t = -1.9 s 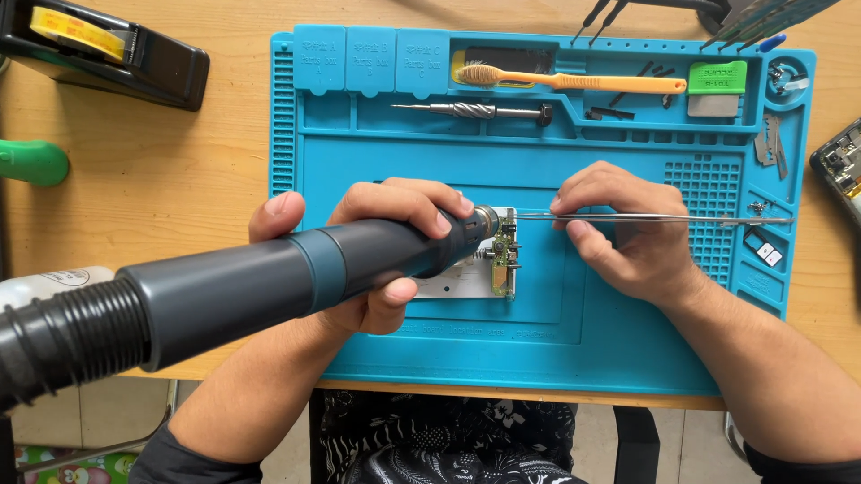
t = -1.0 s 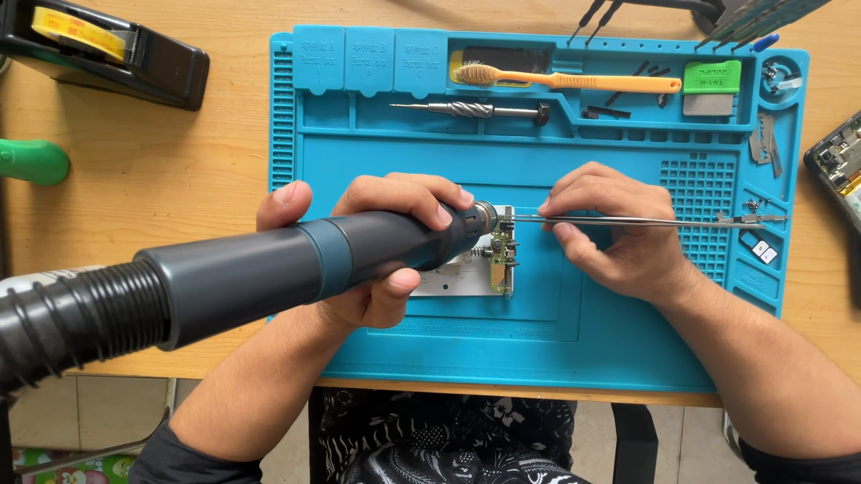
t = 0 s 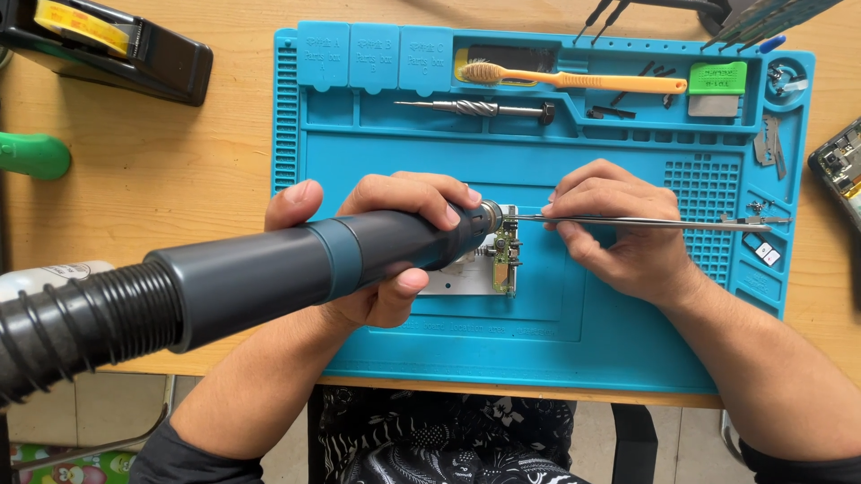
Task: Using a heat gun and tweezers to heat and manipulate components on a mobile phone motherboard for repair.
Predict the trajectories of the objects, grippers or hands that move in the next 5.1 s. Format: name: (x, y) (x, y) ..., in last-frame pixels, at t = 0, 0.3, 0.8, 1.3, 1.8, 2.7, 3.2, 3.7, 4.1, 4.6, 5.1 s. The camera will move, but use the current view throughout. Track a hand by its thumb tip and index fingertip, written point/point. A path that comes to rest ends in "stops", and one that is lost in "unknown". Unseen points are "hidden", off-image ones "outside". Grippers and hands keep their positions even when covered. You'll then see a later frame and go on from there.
dark gray heat gun with hose: (339, 258) (340, 256) (340, 257) (341, 256) (340, 257) (337, 256) (336, 260) (324, 254) (323, 255) (323, 248) (324, 271)
left hand: (415, 278)/(326, 205) (415, 275)/(326, 203) (413, 277)/(323, 205) (415, 276)/(323, 203) (415, 278)/(324, 205) (412, 277)/(324, 204) (411, 285)/(338, 212) (407, 276)/(418, 210) (408, 279)/(419, 212) (407, 275)/(422, 210) (404, 303)/(427, 232)

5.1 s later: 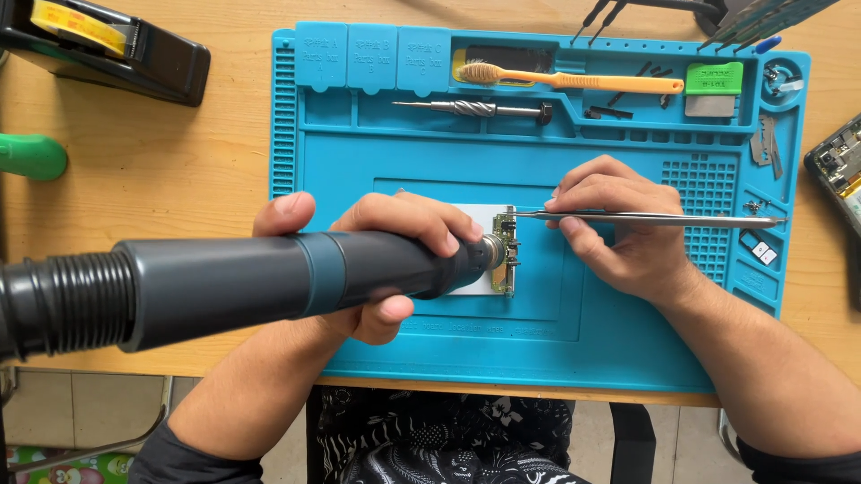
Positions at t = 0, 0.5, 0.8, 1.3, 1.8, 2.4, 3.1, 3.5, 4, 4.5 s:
dark gray heat gun with hose: (323, 273) (324, 268) (322, 276) (317, 270) (320, 284) (332, 274) (318, 288) (319, 279) (332, 292) (323, 268)
left hand: (403, 304)/(426, 233) (404, 297)/(404, 217) (399, 308)/(366, 223) (396, 305)/(382, 225) (396, 316)/(400, 239) (405, 305)/(422, 233) (391, 324)/(408, 242) (391, 317)/(401, 234) (394, 329)/(320, 239) (392, 300)/(362, 218)

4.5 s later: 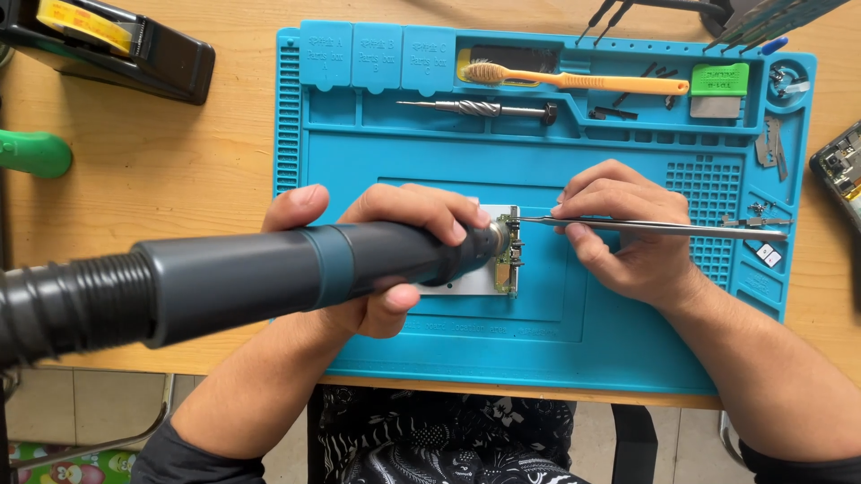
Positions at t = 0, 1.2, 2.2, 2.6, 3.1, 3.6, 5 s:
dark gray heat gun with hose: (332, 266) (336, 263) (338, 266) (333, 271) (297, 261) (308, 270) (319, 271)
metal tweezers: (654, 227) (654, 229) (653, 228) (653, 228) (656, 238) (646, 268) (649, 225)
left hand: (400, 299)/(371, 217) (402, 291)/(353, 207) (402, 295)/(330, 212) (402, 300)/(407, 219) (376, 297)/(422, 230) (385, 301)/(422, 232) (381, 302)/(310, 216)
right hand: (568, 220)/(558, 222) (568, 218)/(557, 220) (567, 218)/(557, 220) (566, 220)/(556, 220) (568, 225)/(558, 229) (559, 246)/(551, 251) (564, 232)/(550, 232)

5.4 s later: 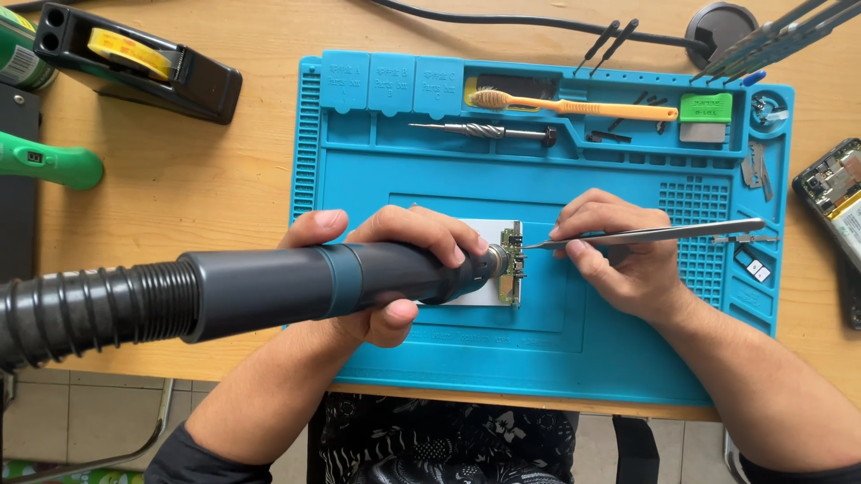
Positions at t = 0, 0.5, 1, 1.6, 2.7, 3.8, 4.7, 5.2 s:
dark gray heat gun with hose: (343, 280) (354, 280) (348, 284) (357, 289) (568, 109) hidden hidden outside
metal tweezers: (644, 235) (646, 238) (645, 237) (643, 236) (671, 230) (483, 231) (530, 229) (554, 203)
metal PCB holder with clamped circuit board: (484, 286) (484, 286) (484, 286) (484, 286) (484, 286) (424, 244) (463, 260) (463, 260)
left hand: (397, 310)/(337, 231) (404, 319)/(346, 227) (404, 314)/(337, 234) (406, 322)/(341, 238) (626, 161)/(609, 86) unknown
right hand: (565, 241)/(552, 239) (567, 240)/(555, 237) (568, 237)/(557, 232) (567, 236)/(556, 231) (614, 222)/(574, 208) (454, 235)/(450, 219) (473, 211)/(451, 204) (509, 188)/(482, 177)

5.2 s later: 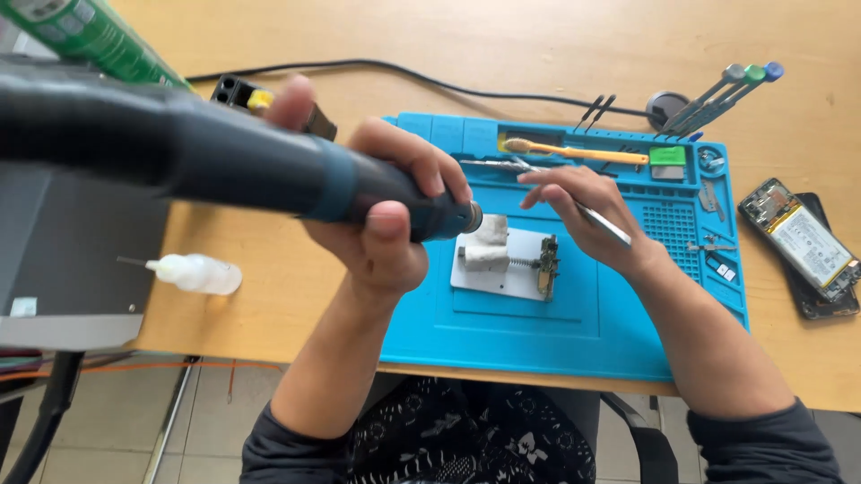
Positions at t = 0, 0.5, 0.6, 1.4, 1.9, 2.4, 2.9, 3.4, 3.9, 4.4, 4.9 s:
dark gray heat gun with hose: (334, 183) (399, 177) (400, 181) (393, 175) (447, 203) (474, 212) (517, 103) (513, 36) (484, 150) stops
metal tweezers: (576, 204) (552, 263) (540, 268) (518, 247) (542, 242) (590, 214) (625, 194) (638, 193) (624, 207) stops
metal PCB holder with clamped circuit board: (503, 261) (495, 260) (492, 261) (484, 249) (501, 245) (523, 224) stops
left hand: (389, 209)/(323, 98) (440, 199)/(390, 116) (440, 201)/(392, 123) (432, 195)/(393, 123) (477, 222)/(440, 155) (503, 235)/(462, 163) (556, 116)/(520, 47) (548, 63)/(525, 21) (515, 165)/(486, 116) (516, 175)/(491, 121) (512, 173)/(482, 118)
right hand: (545, 193)/(521, 192) (519, 271)/(526, 251) (509, 261)/(521, 255) (488, 247)/(502, 236) (512, 297)/(516, 210) (571, 217)/(551, 179) (583, 192)/(568, 176) (598, 193)/(572, 195) (583, 205)/(562, 210) stops

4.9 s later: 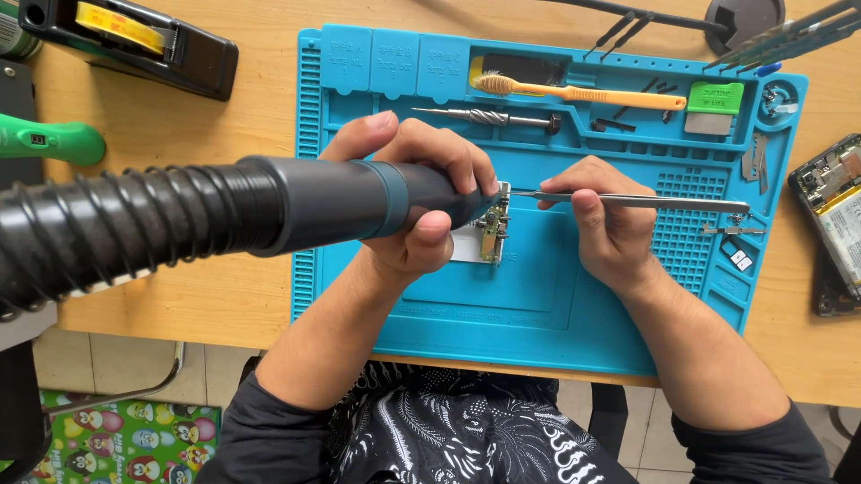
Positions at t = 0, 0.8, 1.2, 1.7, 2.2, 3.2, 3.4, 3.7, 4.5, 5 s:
dark gray heat gun with hose: (389, 199) (407, 203) (417, 215) (408, 194) (416, 200) (413, 200) (416, 203) (412, 189) (389, 183) (397, 181)
left hand: (436, 220)/(388, 132) (450, 228)/(403, 135) (461, 234)/(422, 141) (449, 223)/(411, 127) (459, 220)/(414, 128) (458, 218)/(410, 127) (459, 220)/(411, 130) (452, 212)/(416, 121) (438, 206)/(391, 113) (440, 204)/(397, 115)

